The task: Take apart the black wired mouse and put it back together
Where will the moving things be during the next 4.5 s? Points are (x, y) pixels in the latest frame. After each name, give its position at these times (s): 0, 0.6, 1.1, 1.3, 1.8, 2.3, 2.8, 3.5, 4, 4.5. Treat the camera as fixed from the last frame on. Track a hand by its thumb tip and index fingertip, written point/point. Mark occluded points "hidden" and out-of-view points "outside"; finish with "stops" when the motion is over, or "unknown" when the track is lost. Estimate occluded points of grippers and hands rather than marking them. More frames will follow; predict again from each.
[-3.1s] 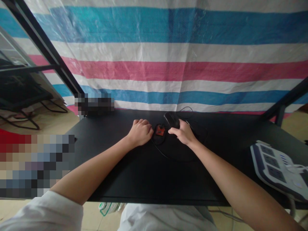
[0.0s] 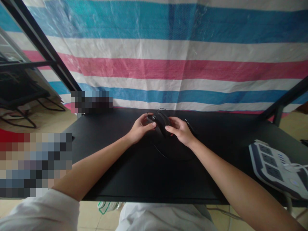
left hand: (156, 123)/(154, 115) (159, 125)/(155, 117) (159, 124)/(155, 117) (159, 124)/(155, 117) (159, 125)/(155, 117) (159, 125)/(155, 117) (160, 124)/(155, 113) (161, 121)/(156, 117) (160, 122)/(156, 115) (163, 127)/(158, 116)
right hand: (164, 127)/(165, 119) (162, 128)/(163, 120) (162, 129)/(162, 121) (162, 129)/(162, 121) (161, 132)/(160, 122) (160, 133)/(160, 121) (159, 133)/(158, 121) (159, 133)/(157, 121) (157, 135)/(159, 120) (174, 112)/(164, 124)

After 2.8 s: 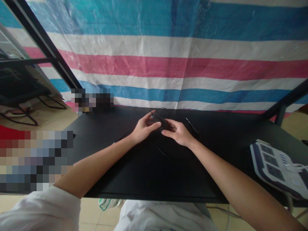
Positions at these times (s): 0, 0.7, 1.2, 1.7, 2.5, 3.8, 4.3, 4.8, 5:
left hand: (161, 123)/(156, 111) (162, 120)/(157, 116) (161, 120)/(157, 114) (165, 126)/(159, 114) (152, 113)/(159, 117) (160, 120)/(158, 124) (160, 120)/(158, 124) (159, 119)/(160, 123) (156, 116)/(159, 120)
right hand: (160, 132)/(159, 120) (160, 132)/(158, 120) (158, 133)/(160, 119) (175, 111)/(165, 123) (175, 111)/(166, 119) (171, 121)/(168, 121) (171, 121)/(168, 121) (172, 120)/(168, 120) (173, 117)/(170, 120)

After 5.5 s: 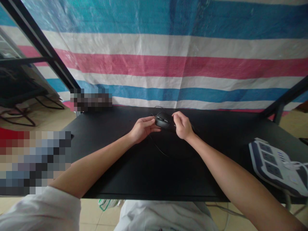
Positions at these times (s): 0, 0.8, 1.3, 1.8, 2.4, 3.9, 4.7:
black wired mouse body: (165, 123) (163, 126) (161, 130) (161, 123) (165, 128) (160, 128) (160, 128)
black mouse top shell: (165, 118) (164, 122) (162, 127) (162, 119) (166, 127) (160, 127) (161, 126)
left hand: (158, 120)/(161, 119) (157, 121)/(159, 122) (160, 120)/(159, 125) (157, 117)/(160, 120) (161, 119)/(162, 120) (163, 126)/(160, 127) (157, 114)/(156, 121)
right hand: (174, 114)/(172, 119) (170, 123)/(169, 123) (164, 129)/(166, 125) (168, 118)/(170, 125) (167, 122)/(167, 127) (163, 121)/(165, 132) (157, 138)/(160, 118)

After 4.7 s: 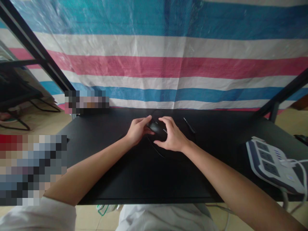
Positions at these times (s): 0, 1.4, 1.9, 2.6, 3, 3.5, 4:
left hand: (154, 116)/(153, 123) (123, 122)/(127, 123) (157, 128)/(158, 129) (158, 127)/(158, 128) (158, 126)/(158, 128) (162, 139)/(161, 126) (162, 139)/(161, 126)
right hand: (155, 140)/(158, 120) (162, 118)/(166, 127) (162, 123)/(166, 127) (158, 128)/(158, 129) (158, 127)/(158, 131) (167, 125)/(168, 130) (169, 120)/(165, 120)

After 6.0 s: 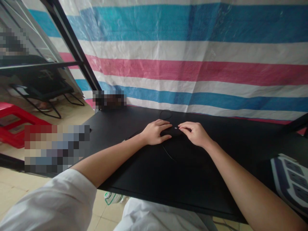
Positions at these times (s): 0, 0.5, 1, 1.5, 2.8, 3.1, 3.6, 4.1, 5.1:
small black-handled screwdriver: hidden hidden hidden hidden hidden hidden hidden (200, 127) (198, 120)
left hand: (171, 136)/(172, 126) (171, 137)/(172, 126) (171, 137)/(173, 126) (170, 134)/(171, 124) (170, 133)/(171, 123) (170, 133)/(171, 123) (169, 132)/(170, 122) stops
right hand: (180, 127)/(177, 130) (180, 127)/(177, 130) (181, 128)/(175, 131) (179, 130)/(174, 128) (178, 129)/(174, 127) (178, 129)/(174, 127) (196, 119)/(194, 115) (197, 124)/(200, 124) (196, 117)/(198, 116)

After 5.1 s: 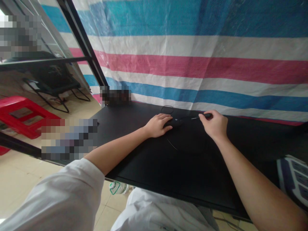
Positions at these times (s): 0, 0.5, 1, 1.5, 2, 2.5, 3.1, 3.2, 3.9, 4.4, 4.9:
small black-handled screwdriver: (203, 117) (209, 111) (207, 111) (202, 113) (201, 113) (196, 114) stops
right hand: (201, 114)/(203, 114) (207, 108)/(213, 104) (208, 110)/(217, 98) (202, 113)/(210, 101) (201, 112)/(208, 103) (196, 115)/(203, 107) (195, 116)/(201, 107) (195, 116)/(201, 107) (194, 116)/(199, 107) (192, 116)/(198, 107) (195, 116)/(199, 107)

